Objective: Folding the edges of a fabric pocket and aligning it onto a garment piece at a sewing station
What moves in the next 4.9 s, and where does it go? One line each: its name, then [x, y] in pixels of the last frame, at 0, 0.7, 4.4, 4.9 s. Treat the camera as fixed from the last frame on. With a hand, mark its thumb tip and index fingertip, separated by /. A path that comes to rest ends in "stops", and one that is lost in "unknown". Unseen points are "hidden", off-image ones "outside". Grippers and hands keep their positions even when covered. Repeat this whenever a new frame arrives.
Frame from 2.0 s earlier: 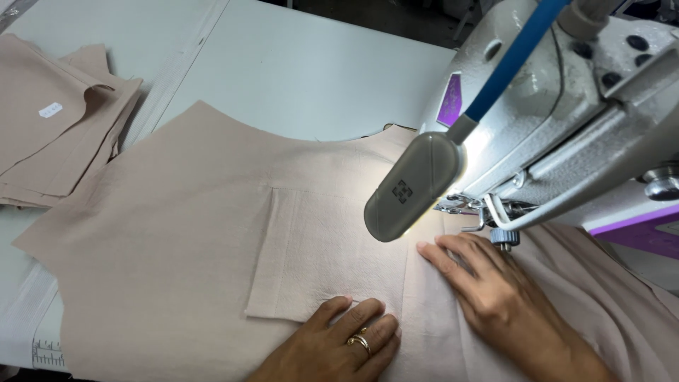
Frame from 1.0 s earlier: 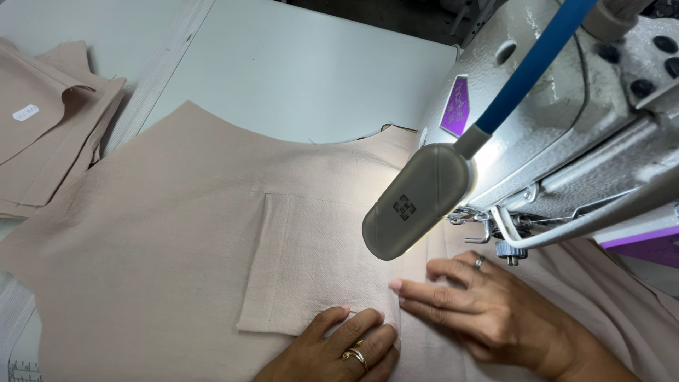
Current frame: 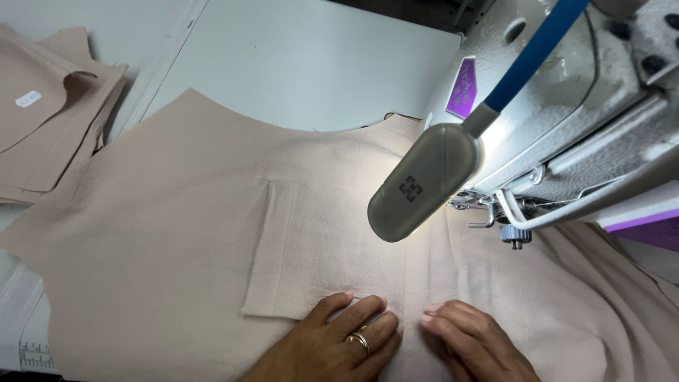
large beige garment panel: [212, 237] [212, 237] [233, 213] [234, 206]
beige fabric pocket: [331, 250] [330, 248] [333, 218] [332, 209]
left hand: [381, 335]/[398, 333] [381, 339]/[395, 330] [397, 304]/[396, 264] [389, 292]/[384, 261]
right hand: [437, 343]/[420, 318] [409, 333]/[401, 312] unknown

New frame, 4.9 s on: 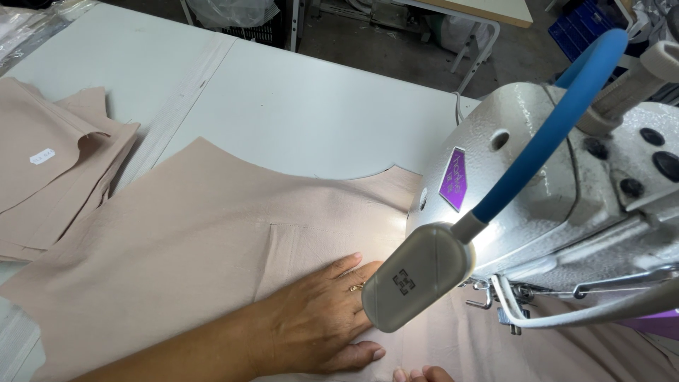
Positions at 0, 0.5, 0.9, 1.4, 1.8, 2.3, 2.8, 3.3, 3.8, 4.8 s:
large beige garment panel: [225, 257] [223, 254] [228, 246] [231, 242] [233, 234] [238, 223] [240, 219] [246, 207] [251, 201] [252, 200]
beige fabric pocket: [324, 260] [322, 256] [328, 245] [333, 253] [336, 245] [339, 231] [340, 233] [344, 220] [346, 213] [346, 209]
left hand: [379, 351]/[374, 317] [383, 336]/[370, 315] [381, 317]/[381, 291] [384, 343]/[370, 330] [382, 322]/[367, 319] [384, 301]/[394, 285] [378, 291]/[371, 300] [370, 279]/[389, 276] [374, 270]/[383, 274] [379, 274]/[384, 272]

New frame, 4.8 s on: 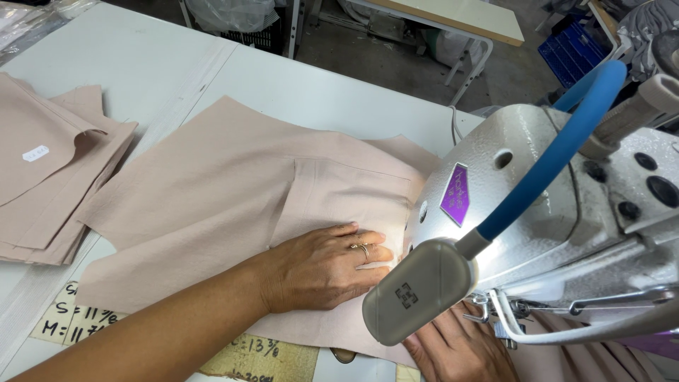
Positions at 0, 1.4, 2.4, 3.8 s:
large beige garment panel: [251, 199] [285, 261] [300, 228] [279, 329]
beige fabric pocket: [344, 212] [320, 315] [332, 304] [321, 367]
left hand: [375, 276]/[379, 275] [316, 343]/[294, 326] [361, 336]/[362, 307] outside
right hand: [404, 329]/[413, 322] [438, 277]/[430, 278] [426, 365]/[428, 314] outside

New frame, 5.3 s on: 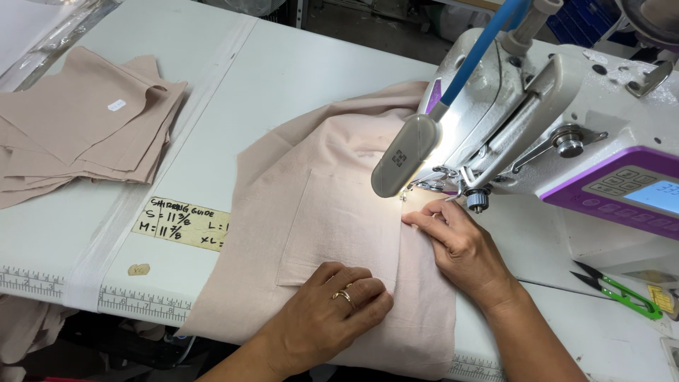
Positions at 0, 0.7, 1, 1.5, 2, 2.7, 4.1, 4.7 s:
beige fabric pocket: [345, 231] [344, 228] [344, 226] [346, 230] [344, 229] [342, 232] [346, 241] [346, 246]
left hand: [374, 295]/[387, 297] [364, 274]/[370, 268] [371, 282]/[368, 262] [378, 301]/[384, 297] [380, 298]/[381, 303] [379, 306]/[381, 303] [336, 333]/[354, 290] [323, 341]/[341, 284]
right hand: [430, 223]/[408, 216] [390, 268]/[371, 253] [384, 265]/[375, 258] [411, 306]/[414, 280] [401, 347]/[403, 318] [401, 340]/[401, 317] [385, 333]/[394, 313] [391, 336]/[398, 317]

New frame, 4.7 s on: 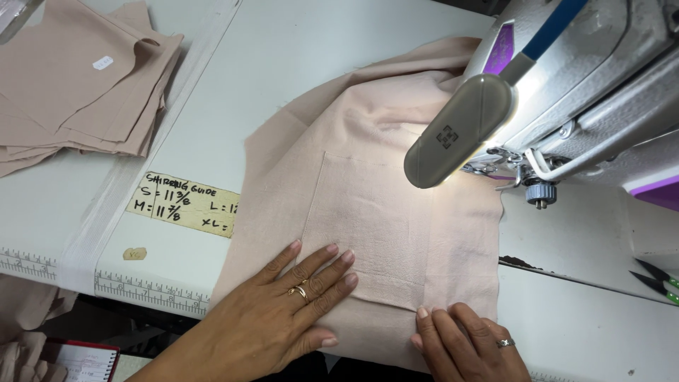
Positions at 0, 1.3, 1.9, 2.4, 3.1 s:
left hand: [336, 335]/[359, 275] [385, 354]/[402, 325] [391, 341]/[405, 333] [395, 345]/[407, 334] [388, 335]/[408, 315]
right hand: [413, 332]/[421, 312] [414, 332]/[420, 312] [427, 334]/[424, 312] [424, 335]/[425, 308] [417, 341]/[421, 318]

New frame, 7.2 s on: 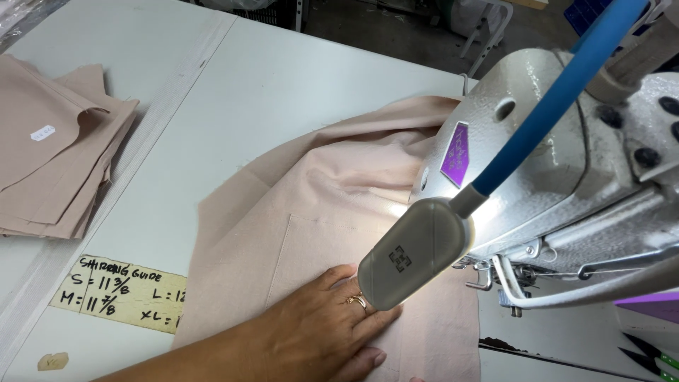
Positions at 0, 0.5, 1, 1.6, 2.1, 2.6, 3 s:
large beige garment panel: [302, 223] [301, 220] [297, 210] [303, 212] [305, 203] [306, 191] [307, 185]
beige fabric pocket: [334, 271] [333, 264] [331, 255] [334, 265] [335, 254] [341, 238] [342, 232]
left hand: [384, 358]/[401, 309] [381, 348]/[373, 318] [378, 319]/[367, 305] [367, 348]/[394, 339] [367, 335]/[390, 325] [371, 307]/[375, 308] [379, 300]/[371, 294]

